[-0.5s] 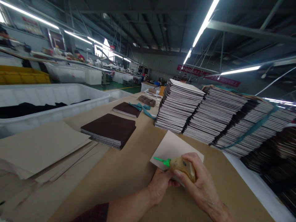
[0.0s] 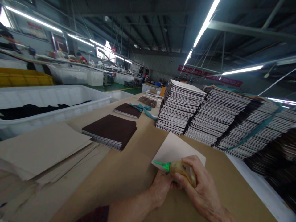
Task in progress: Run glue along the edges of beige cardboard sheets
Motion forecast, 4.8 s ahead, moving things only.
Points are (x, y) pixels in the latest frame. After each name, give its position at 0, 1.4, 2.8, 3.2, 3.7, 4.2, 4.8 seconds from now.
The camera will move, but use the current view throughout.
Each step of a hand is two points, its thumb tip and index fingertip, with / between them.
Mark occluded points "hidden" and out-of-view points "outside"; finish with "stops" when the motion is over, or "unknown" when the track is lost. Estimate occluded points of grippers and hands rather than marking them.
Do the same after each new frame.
glue bottle with green nozzle: (182, 171) (183, 172) (194, 162) (201, 160) (205, 153) (208, 152) (218, 157)
right hand: (180, 173)/(182, 165) (180, 175)/(182, 167) (190, 165)/(194, 156) (197, 160)/(203, 153) (201, 152)/(208, 146) (203, 153)/(210, 146) (213, 157)/(220, 150)

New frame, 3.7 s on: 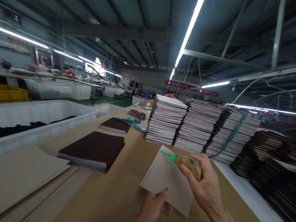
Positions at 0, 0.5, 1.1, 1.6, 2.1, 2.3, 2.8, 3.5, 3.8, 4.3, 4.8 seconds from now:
glue bottle with green nozzle: (188, 165) (191, 164) (200, 168) (206, 174) (214, 179) (216, 180) (226, 190) (233, 196) (235, 195) (234, 202) (245, 212)
left hand: (167, 189)/(169, 189) (168, 189)/(169, 189) (169, 188)/(170, 189) (170, 189)/(168, 186) (170, 189)/(169, 187) (171, 189)/(169, 188) (172, 189)/(169, 185) (169, 188)/(166, 184) stops
right hand: (185, 164)/(190, 157) (187, 165)/(192, 157) (195, 168)/(200, 160) (201, 173)/(206, 166) (210, 178)/(214, 173) (214, 180)/(218, 174) (223, 188)/(227, 184) (229, 195)/(234, 192) (231, 196)/(236, 193) (228, 198)/(233, 195) (244, 207)/(247, 205)

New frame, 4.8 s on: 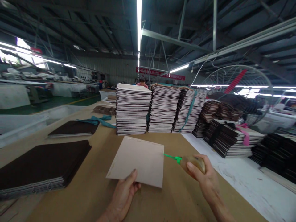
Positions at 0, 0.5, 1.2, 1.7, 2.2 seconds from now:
glue bottle with green nozzle: (192, 164) (189, 173) (187, 180) (188, 179) (187, 191)
right hand: (190, 161)/(194, 158) (186, 172)/(190, 167) (184, 179)/(187, 174) (184, 182)/(187, 176) (184, 192)/(186, 183)

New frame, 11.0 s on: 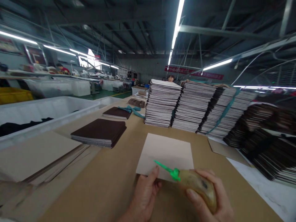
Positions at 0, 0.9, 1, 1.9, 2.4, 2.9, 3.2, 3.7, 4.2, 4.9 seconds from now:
glue bottle with green nozzle: (196, 184) (186, 183) (181, 183) (170, 187) (174, 183) (173, 185) (174, 184) (174, 184) (176, 178) (181, 171)
left hand: (158, 167)/(155, 163) (158, 169)/(155, 162) (159, 171)/(158, 166) (163, 172)/(165, 169) (163, 174)/(165, 165) (164, 174)/(167, 165) (164, 175)/(167, 168) (164, 178)/(166, 166) (164, 172)/(166, 171) (163, 172)/(164, 174)
right hand: (191, 186)/(197, 175) (183, 185)/(188, 172) (178, 186)/(181, 173) (168, 190)/(172, 176) (169, 187)/(174, 174) (170, 188)/(173, 176) (169, 189)/(172, 176) (170, 188)/(173, 176) (173, 182)/(177, 170) (177, 174)/(182, 163)

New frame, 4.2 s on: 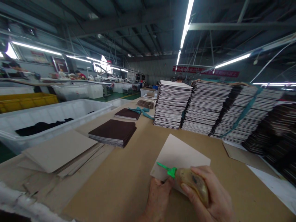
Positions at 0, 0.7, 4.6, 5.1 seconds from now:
glue bottle with green nozzle: (191, 183) (196, 176) (256, 185) (255, 189)
right hand: (188, 186)/(191, 174) (192, 178)/(197, 167) (250, 182)/(257, 182) (251, 186)/(256, 185)

